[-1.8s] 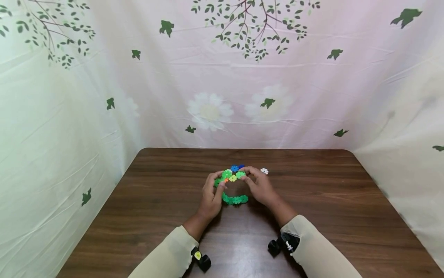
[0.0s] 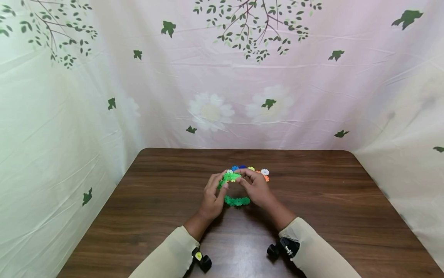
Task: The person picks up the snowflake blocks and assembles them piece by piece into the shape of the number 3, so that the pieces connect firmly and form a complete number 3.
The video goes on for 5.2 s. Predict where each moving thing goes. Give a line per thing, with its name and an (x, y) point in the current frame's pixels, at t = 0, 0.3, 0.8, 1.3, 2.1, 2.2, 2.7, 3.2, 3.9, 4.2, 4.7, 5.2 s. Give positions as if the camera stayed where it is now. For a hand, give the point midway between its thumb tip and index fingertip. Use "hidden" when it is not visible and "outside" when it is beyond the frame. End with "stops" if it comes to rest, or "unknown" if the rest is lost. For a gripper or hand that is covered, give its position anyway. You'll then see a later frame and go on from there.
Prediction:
right hand: (238, 178) (241, 174) (248, 170) (249, 174) (245, 175) (245, 175) (244, 176) (245, 177) (246, 178) (247, 175) (251, 179) (249, 178)

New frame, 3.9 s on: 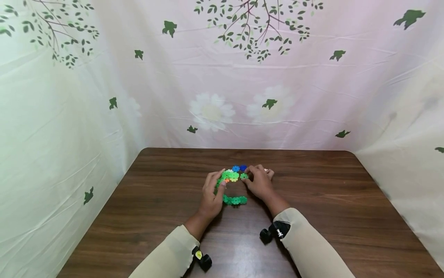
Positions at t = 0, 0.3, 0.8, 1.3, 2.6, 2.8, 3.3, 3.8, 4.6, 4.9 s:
left hand: (228, 176) (228, 176) (228, 176) (228, 177) (229, 178) (229, 178) (231, 180) (234, 183) (236, 183) (238, 186)

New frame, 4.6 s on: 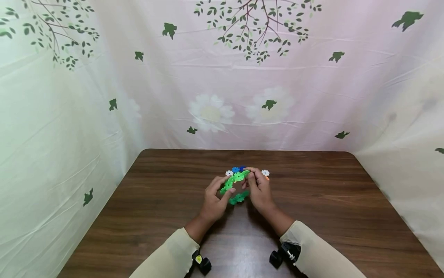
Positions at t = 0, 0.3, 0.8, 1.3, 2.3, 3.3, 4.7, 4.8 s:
light green snowflake block: (246, 173) (241, 169) (237, 167) (238, 168) (233, 167) (230, 171) stops
right hand: (249, 173) (251, 171) (245, 178) (242, 180) (241, 182) (240, 186) (256, 174) (258, 173)

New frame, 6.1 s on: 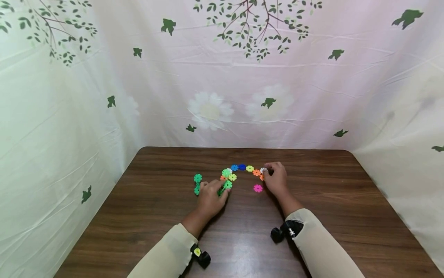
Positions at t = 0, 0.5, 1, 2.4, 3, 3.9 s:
white snowflake block: (264, 171) (264, 170) (264, 169) (264, 168) (262, 168) (252, 173)
right hand: (268, 170) (270, 170) (269, 171) (268, 169) (266, 169) (256, 175)

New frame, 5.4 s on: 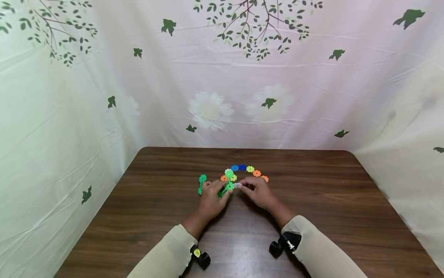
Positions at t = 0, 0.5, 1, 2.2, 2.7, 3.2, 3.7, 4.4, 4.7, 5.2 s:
white snowflake block: (238, 185) (237, 187) (237, 186) (234, 187) (236, 188) (238, 188) (246, 181) (234, 188) stops
right hand: (240, 188) (239, 190) (239, 189) (252, 180) (240, 191) (240, 190) (248, 186) (239, 192) stops

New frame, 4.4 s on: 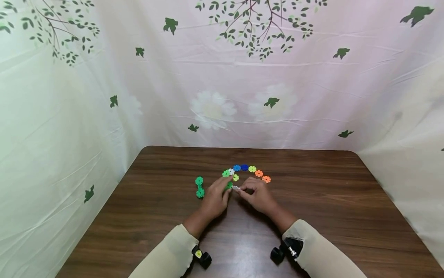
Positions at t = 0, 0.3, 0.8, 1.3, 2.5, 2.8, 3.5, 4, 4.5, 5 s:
pink snowflake block: hidden hidden hidden hidden hidden hidden (259, 189) (257, 187) (250, 188) (246, 192)
left hand: (236, 184) (237, 184) (236, 184) (237, 184) (238, 191) stops
right hand: (241, 193) (241, 194) (239, 195) (239, 194) (247, 188) (258, 180) (262, 190) (258, 188) (251, 191) (248, 195)

